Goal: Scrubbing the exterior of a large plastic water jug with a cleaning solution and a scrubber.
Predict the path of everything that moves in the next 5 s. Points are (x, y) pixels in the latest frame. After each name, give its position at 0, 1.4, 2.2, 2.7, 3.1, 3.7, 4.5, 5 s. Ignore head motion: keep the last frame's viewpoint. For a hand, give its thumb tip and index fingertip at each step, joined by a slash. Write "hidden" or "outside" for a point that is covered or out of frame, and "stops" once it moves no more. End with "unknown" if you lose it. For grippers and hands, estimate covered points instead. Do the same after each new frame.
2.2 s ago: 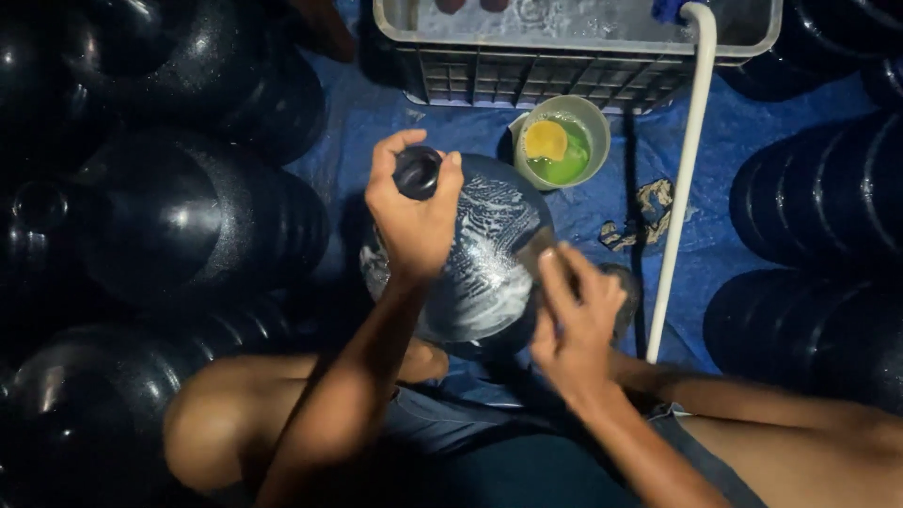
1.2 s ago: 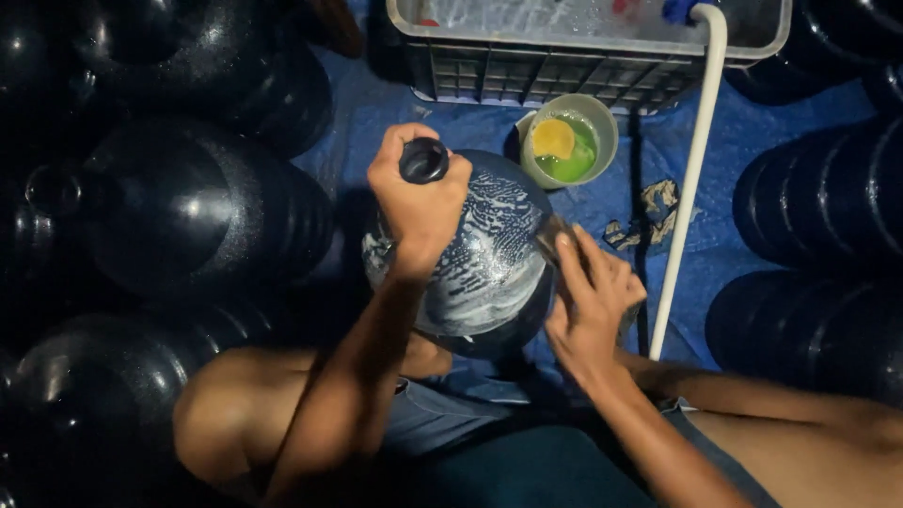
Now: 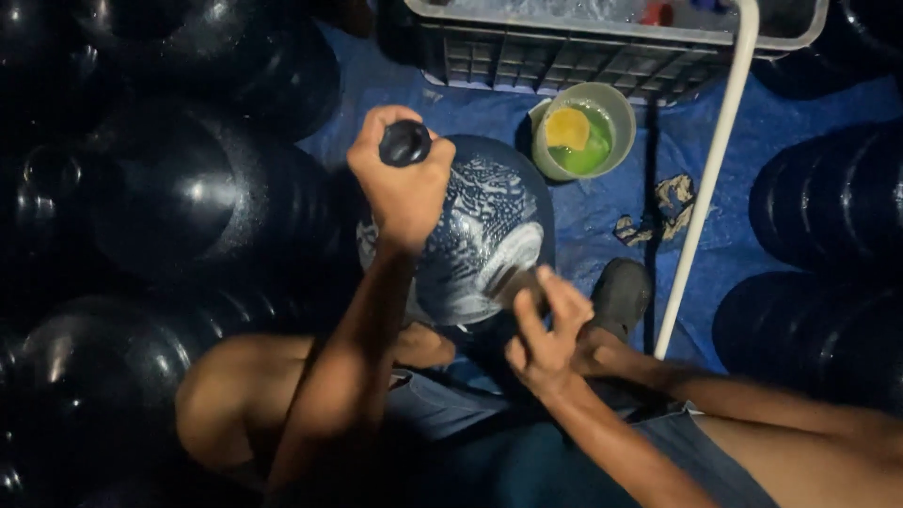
small scrub brush: (519, 288) (488, 305) (492, 317) (536, 283) (536, 242) (472, 286) (512, 264) (518, 206)
left hand: (434, 143)/(418, 124) (419, 134)/(400, 117) (426, 137)/(406, 122) (420, 136)/(401, 121) (434, 142)/(414, 129) (427, 142)/(410, 126) (426, 140)/(409, 124) (441, 152)/(427, 137)
right hand: (514, 337)/(519, 292) (496, 332)/(499, 303) (511, 329)/(499, 315) (530, 310)/(531, 294) (532, 301)/(535, 252) (500, 326)/(477, 280) (529, 312)/(513, 266) (539, 255)/(515, 210)

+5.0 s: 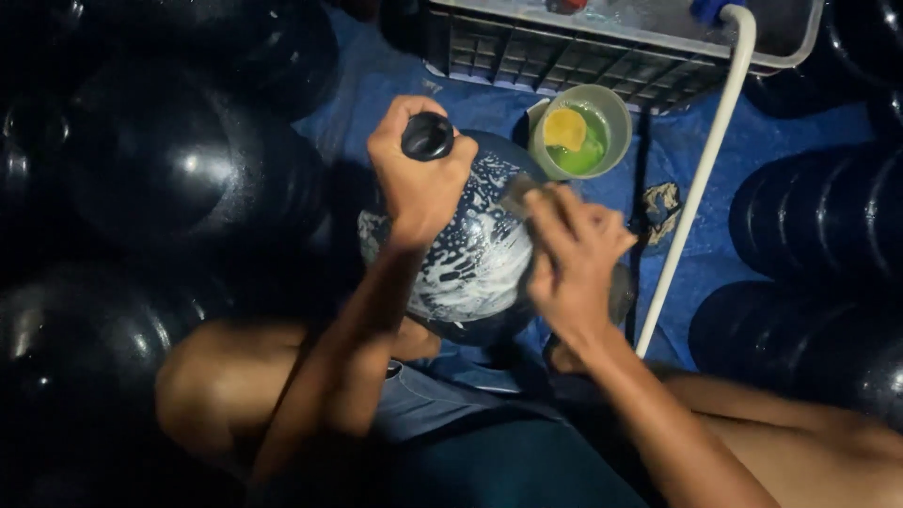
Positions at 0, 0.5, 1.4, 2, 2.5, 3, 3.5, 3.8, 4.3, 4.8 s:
large soapy blue water jug: (454, 236) (460, 232) (466, 220) (486, 213) (499, 229) (480, 229) (469, 230) (470, 230) (478, 230) (487, 234)
small scrub brush: (525, 198) (474, 262) (564, 127) (593, 146) (572, 183) (541, 236) (516, 214) (542, 227) (504, 281) (557, 235)
left hand: (453, 138)/(440, 121) (457, 138)/(445, 121) (454, 128)/(440, 114) (463, 102)/(446, 76) (474, 99)/(463, 73) (446, 105)/(432, 82) (441, 107)/(426, 86) (442, 108)/(427, 86) (460, 115)/(449, 90) (479, 115)/(469, 95)
right hand: (542, 248)/(522, 202) (515, 294)/(483, 250) (569, 142)/(577, 137) (606, 149)/(600, 129) (589, 223)/(581, 181) (550, 274)/(543, 246) (532, 263)/(524, 227) (536, 273)/(541, 235) (521, 314)/(515, 283) (548, 280)/(556, 246)

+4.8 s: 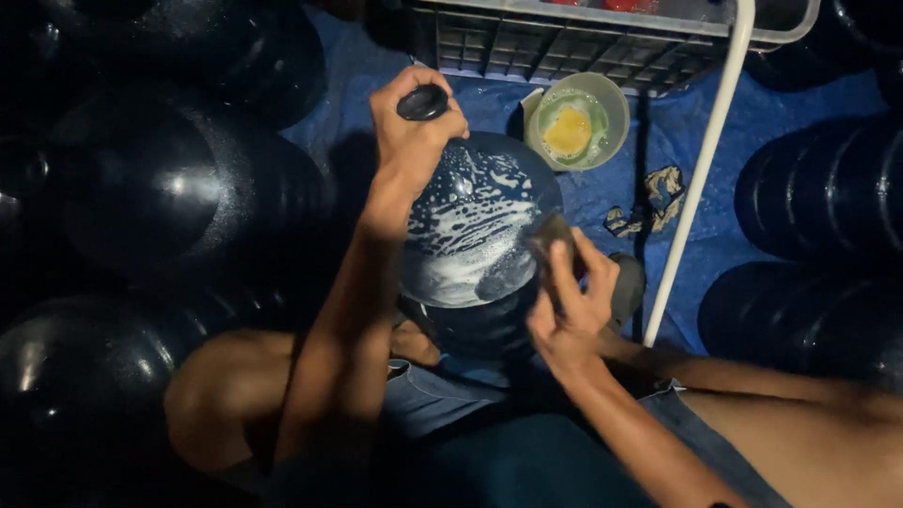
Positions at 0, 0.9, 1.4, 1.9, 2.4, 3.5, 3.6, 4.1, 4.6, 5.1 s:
small scrub brush: (552, 240) (479, 269) (512, 209) (487, 220) (524, 170) (522, 246) (519, 270) (541, 262) (501, 276) (532, 261)
left hand: (464, 120)/(452, 100) (469, 130)/(460, 110) (472, 130)/(462, 109) (471, 136)/(460, 115) (485, 134)/(468, 114) (458, 121)/(429, 84) (454, 116)/(424, 83) (452, 122)/(423, 88) (456, 123)/(430, 91) (461, 132)/(439, 96)
right hand: (546, 286)/(551, 252) (510, 321)/(487, 270) (539, 272)/(518, 215) (540, 265)/(499, 212) (526, 208)/(521, 150) (536, 296)/(533, 253) (529, 316)/(526, 271) (528, 311)/(540, 271) (520, 306)/(517, 277) (537, 312)/(533, 269)

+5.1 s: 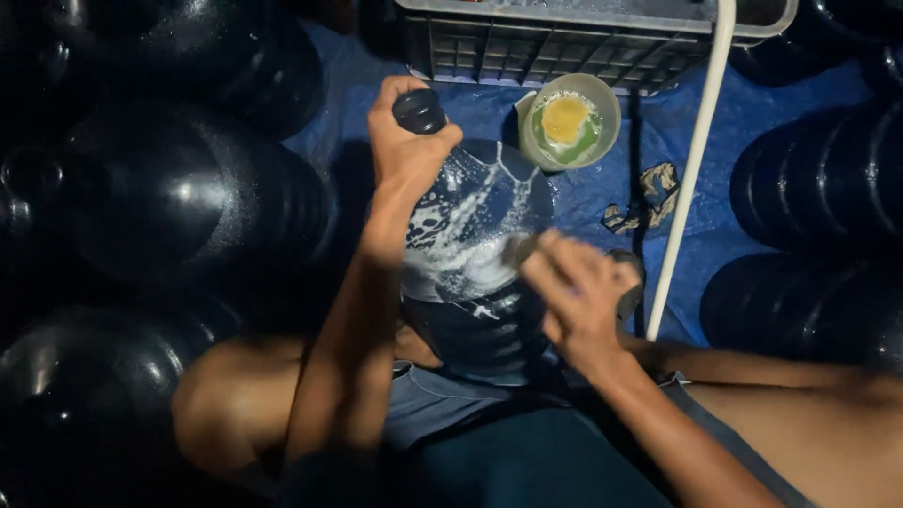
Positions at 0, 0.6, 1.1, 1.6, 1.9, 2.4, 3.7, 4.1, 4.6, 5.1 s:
small scrub brush: (525, 253) (496, 247) (556, 214) (507, 278) (495, 271) (553, 234) (531, 207) (523, 184) (508, 257) (550, 232)
left hand: (452, 132)/(429, 98) (466, 134)/(447, 99) (459, 135)/(438, 100) (441, 130)/(420, 95) (438, 130)/(416, 95) (445, 131)/(422, 97) (482, 148)/(463, 115) (494, 140)/(469, 119) (464, 138)/(443, 114) (450, 136)/(433, 112)
right hand: (533, 302)/(526, 260) (540, 291)/(510, 240) (556, 271)/(553, 225) (522, 321)/(519, 276) (518, 300)/(510, 271) (549, 302)/(551, 244) (554, 265)/(520, 216) (554, 234)/(517, 191) (540, 282)/(522, 254) (551, 273)/(555, 241)

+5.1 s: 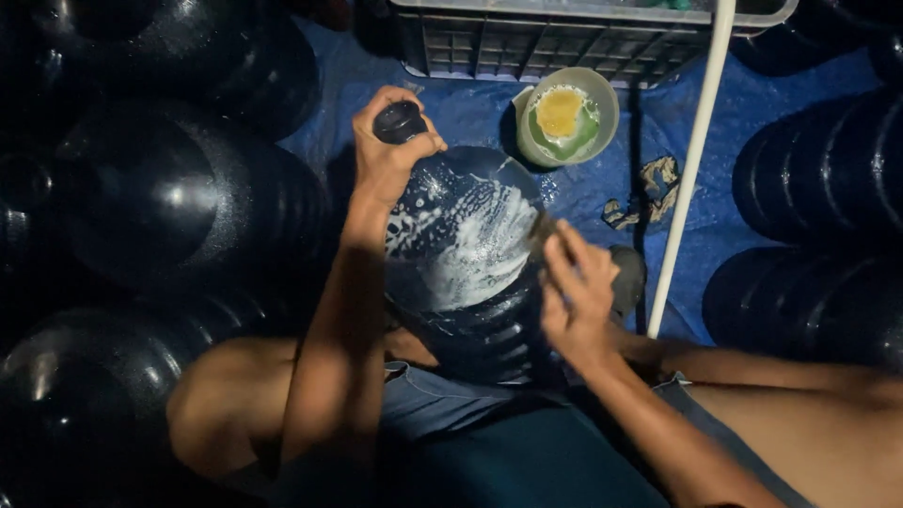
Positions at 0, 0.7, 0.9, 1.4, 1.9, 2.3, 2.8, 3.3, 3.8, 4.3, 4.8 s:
large soapy blue water jug: (463, 254) (463, 256) (466, 259) (467, 262) (465, 261) (464, 263) (462, 257) (476, 261) (477, 266) (482, 263) (473, 269)
small scrub brush: (545, 236) (519, 252) (551, 209) (479, 267) (529, 202) (534, 253) (508, 269) (498, 254) (518, 212) (484, 225) (511, 190)
left hand: (442, 138)/(425, 113) (444, 140)/(426, 114) (444, 141)/(427, 116) (461, 147)/(437, 123) (457, 147)/(435, 125) (451, 146)/(428, 120) (466, 118)/(411, 90) (468, 152)/(453, 118) (470, 150)/(454, 118) (478, 149)/(457, 122) (486, 119)/(458, 128)
right hand: (545, 277)/(549, 245) (543, 290)/(539, 255) (561, 263)/(554, 214) (531, 297)/(481, 257) (544, 254)/(529, 208) (536, 293)/(546, 257) (514, 309)/(509, 276) (531, 308)/(505, 251) (543, 271)/(511, 214) (536, 278)/(492, 207) (527, 257)/(503, 187)

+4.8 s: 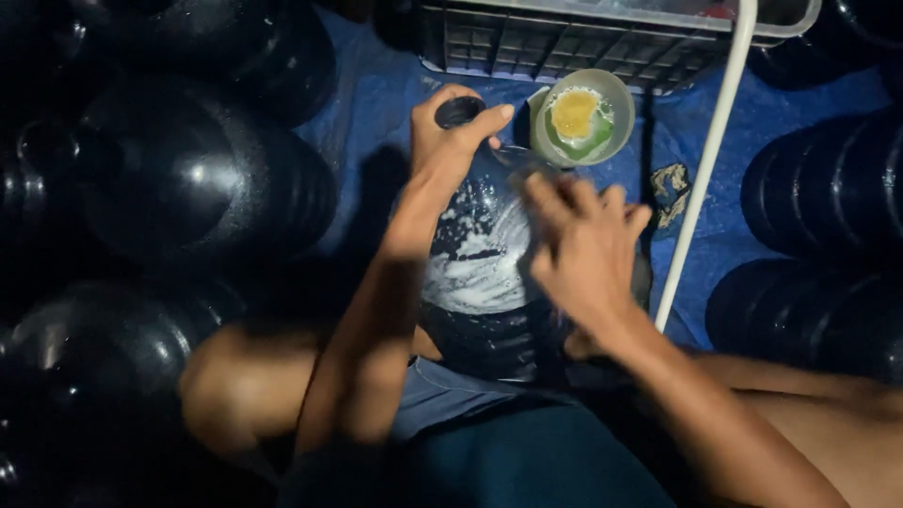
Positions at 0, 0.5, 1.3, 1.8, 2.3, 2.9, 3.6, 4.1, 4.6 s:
small scrub brush: (533, 179) (535, 178) (529, 260) (558, 234) (499, 290) (543, 215) (560, 218) (502, 240) (492, 270)
left hand: (511, 107)/(482, 115) (502, 111)/(475, 109) (481, 126)/(465, 93) (468, 124)/(451, 92) (471, 126)/(454, 96) (477, 129)/(460, 97) (486, 141)/(469, 105) (483, 137)/(463, 102) (488, 137)/(472, 104)
right hand: (546, 247)/(525, 175) (518, 246)/(532, 167) (547, 296)/(548, 255) (549, 273)/(559, 243) (518, 311)/(513, 290) (551, 285)/(550, 233) (560, 254)/(554, 223) (521, 272)/(507, 243) (527, 296)/(499, 262)

